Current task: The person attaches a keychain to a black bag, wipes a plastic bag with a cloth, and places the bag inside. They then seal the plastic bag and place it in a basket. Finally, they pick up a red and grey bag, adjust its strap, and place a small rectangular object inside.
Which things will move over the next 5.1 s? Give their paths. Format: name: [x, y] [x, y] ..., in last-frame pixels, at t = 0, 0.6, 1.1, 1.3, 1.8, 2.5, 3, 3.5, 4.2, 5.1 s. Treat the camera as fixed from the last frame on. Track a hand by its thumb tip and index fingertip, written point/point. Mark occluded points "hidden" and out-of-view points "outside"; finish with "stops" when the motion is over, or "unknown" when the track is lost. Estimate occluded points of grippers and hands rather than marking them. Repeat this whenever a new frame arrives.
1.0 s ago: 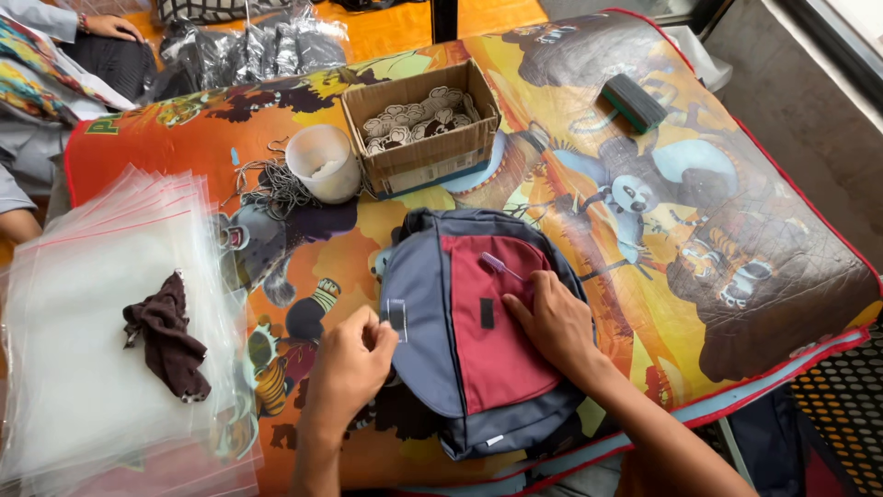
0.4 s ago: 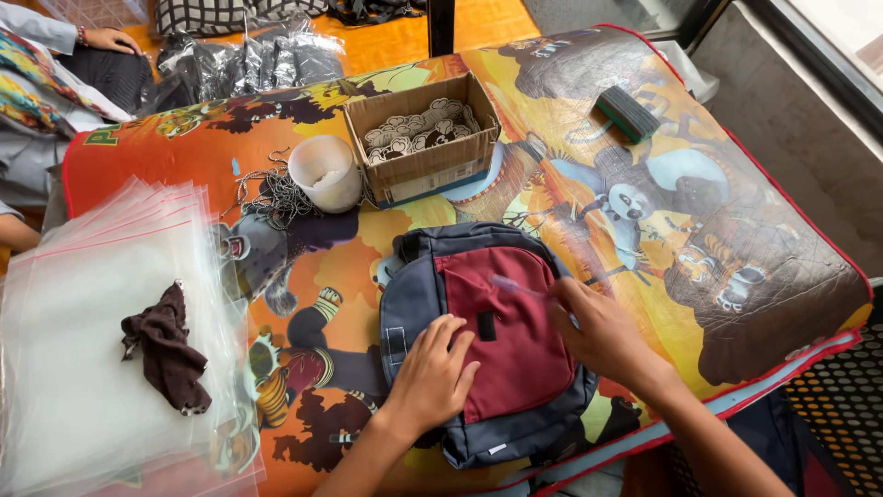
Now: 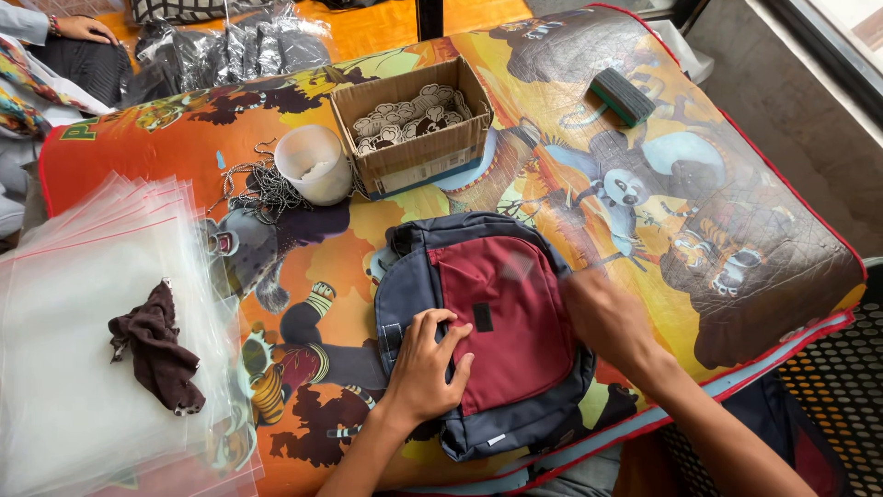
small purple toothbrush: [542, 275] [510, 285] [468, 247] [454, 281] [453, 271] [506, 327] [544, 463] [537, 432] [584, 397] [601, 386]
left hand: [470, 356]/[469, 330] [468, 358]/[466, 333] [470, 361]/[458, 348] [469, 360]/[456, 347] [389, 296]/[382, 294] [414, 299]/[423, 284] [479, 322]/[481, 298] [481, 324]/[482, 300] [484, 326]/[486, 302] [484, 329]/[488, 305]
right hand: [569, 301]/[566, 305] [541, 293]/[534, 291] [490, 239]/[498, 251] [477, 279]/[476, 281] [481, 282]/[475, 274] [537, 332]/[537, 330] [587, 486]/[578, 487] [574, 439]/[560, 436] [613, 402]/[608, 405] [631, 397]/[630, 401]

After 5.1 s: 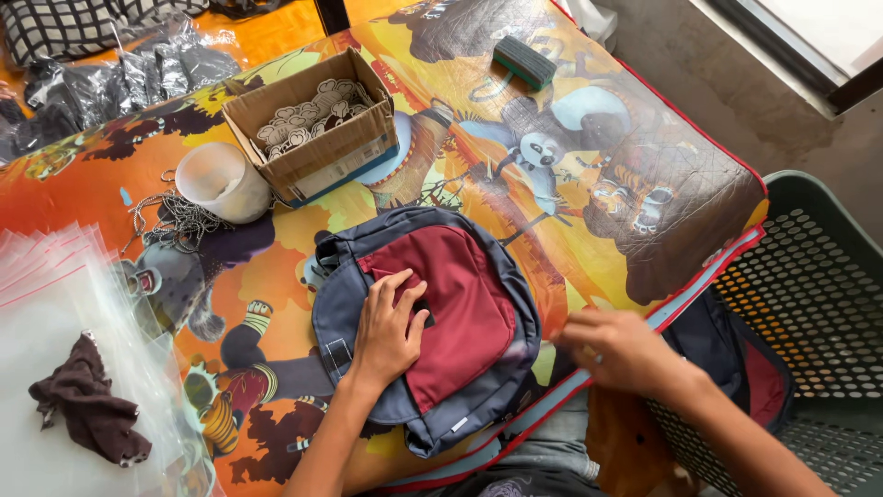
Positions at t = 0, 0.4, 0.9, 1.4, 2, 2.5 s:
small purple toothbrush: [539, 342] [566, 297] [531, 303] [496, 241] [399, 231] [473, 215]
right hand: [568, 347]/[567, 350] [600, 315]/[598, 320] [552, 328]/[547, 317] [513, 251]/[513, 251] [420, 227]/[424, 226] [487, 205]/[494, 207]

